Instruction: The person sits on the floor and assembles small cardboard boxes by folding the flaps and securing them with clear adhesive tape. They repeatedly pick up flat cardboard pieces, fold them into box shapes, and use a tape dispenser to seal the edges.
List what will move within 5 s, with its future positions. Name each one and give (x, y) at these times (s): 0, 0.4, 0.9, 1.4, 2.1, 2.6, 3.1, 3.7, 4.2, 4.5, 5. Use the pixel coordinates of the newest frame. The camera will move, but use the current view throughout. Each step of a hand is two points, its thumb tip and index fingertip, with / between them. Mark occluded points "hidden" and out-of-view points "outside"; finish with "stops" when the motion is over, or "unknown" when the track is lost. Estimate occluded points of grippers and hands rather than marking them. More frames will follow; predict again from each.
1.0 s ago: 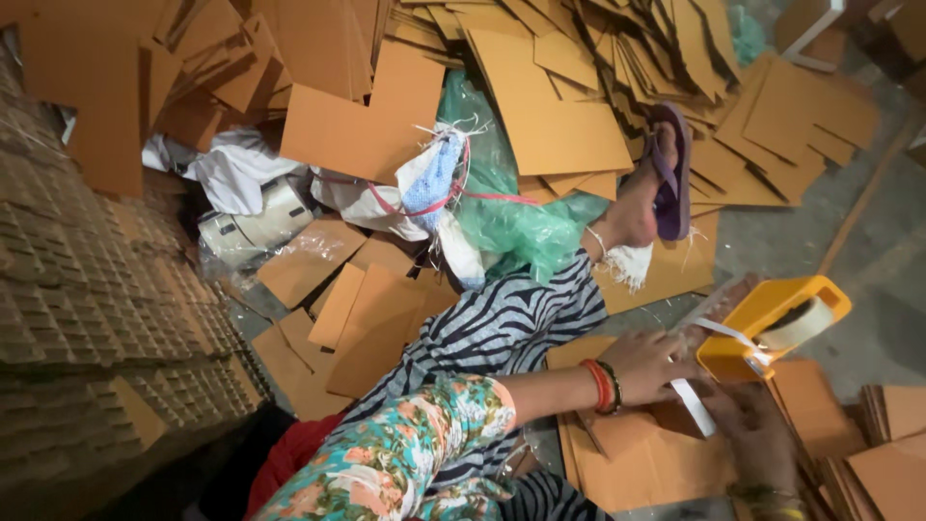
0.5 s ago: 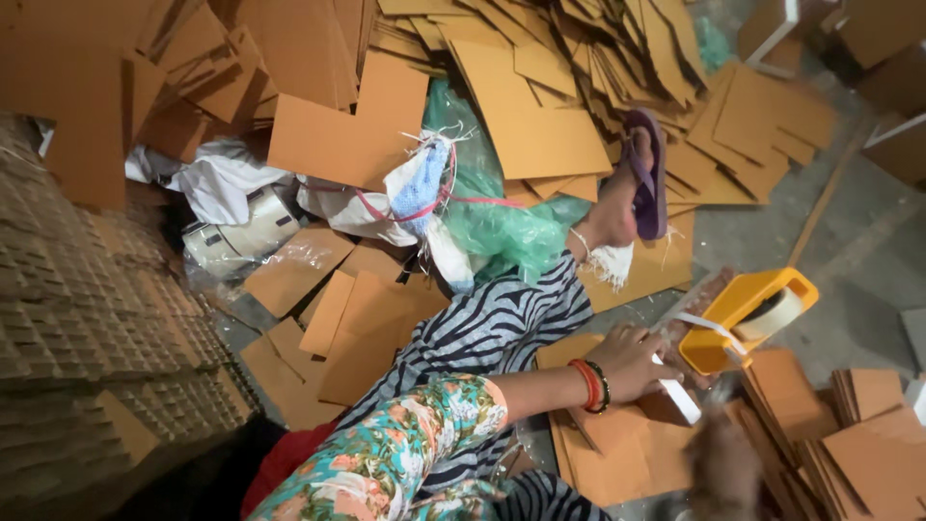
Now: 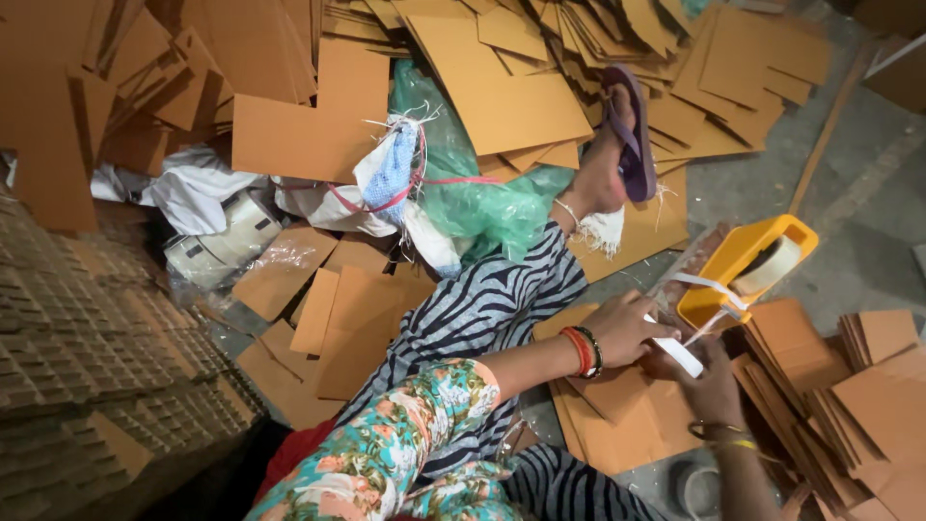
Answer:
foam corner with brown cardboard cover: (644, 369) (653, 368) (658, 354) (640, 349) (630, 355) (636, 352) (640, 369) (638, 337) (649, 358) (650, 371) (651, 384)
left hand: (650, 348)/(677, 335) (658, 342)/(677, 338) (644, 334)/(667, 316) (658, 330)/(674, 318) (651, 330)/(666, 318) (636, 330)/(667, 326) (643, 349)/(668, 356) (633, 314)/(619, 257) (637, 326)/(641, 301) (642, 333)/(648, 313) (657, 359)/(655, 324)
right hand: (682, 350)/(687, 345) (702, 330)/(694, 326) (709, 355)/(686, 354) (680, 344)/(684, 326) (658, 351)/(654, 370) (713, 311)/(691, 307) (662, 369)/(658, 354) (687, 362)/(690, 341) (717, 270)/(719, 281) (673, 344)/(664, 350) (695, 342)/(702, 336)

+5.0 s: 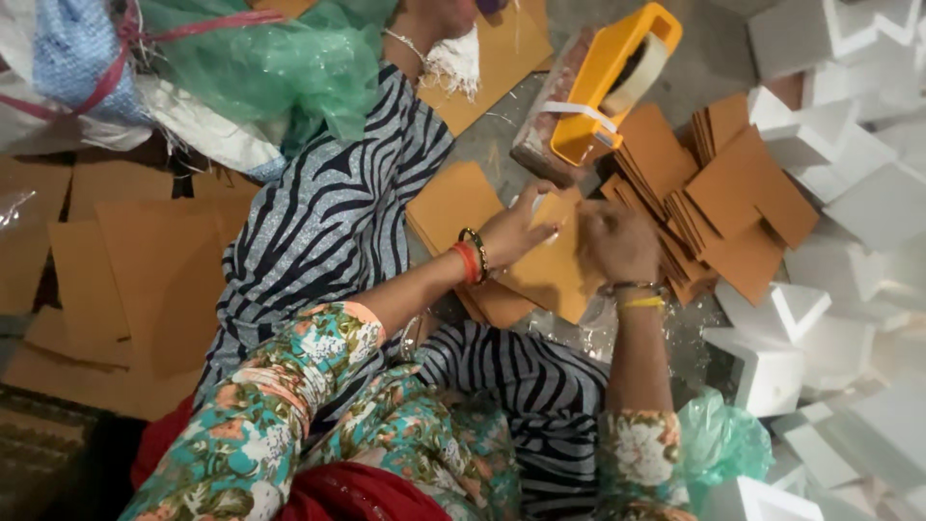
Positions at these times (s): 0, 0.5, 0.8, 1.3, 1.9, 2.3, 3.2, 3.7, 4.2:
foam corner with brown cardboard cover: (553, 258) (553, 257) (560, 257) (565, 288) (554, 295) (657, 412) hidden hidden hidden
white foam corner piece: (774, 314) (774, 314) (774, 314) (774, 314) (774, 314) (774, 314) (774, 314) (774, 314) (805, 320)
left hand: (556, 230)/(549, 190) (556, 244)/(556, 190) (547, 287)/(574, 207) (542, 344)/(571, 314) (545, 336)/(568, 297) (509, 256)/(565, 230) (510, 232)/(513, 232) (492, 258)/(488, 210) (479, 248)/(492, 184)
right hand: (591, 205)/(597, 195) (599, 151)/(587, 159) (579, 238)/(591, 189) (581, 220)/(577, 205) (579, 219)/(564, 226) (675, 337)/(646, 312) (744, 323)/(811, 308) (854, 358)/(882, 363) (774, 304)/(803, 323)

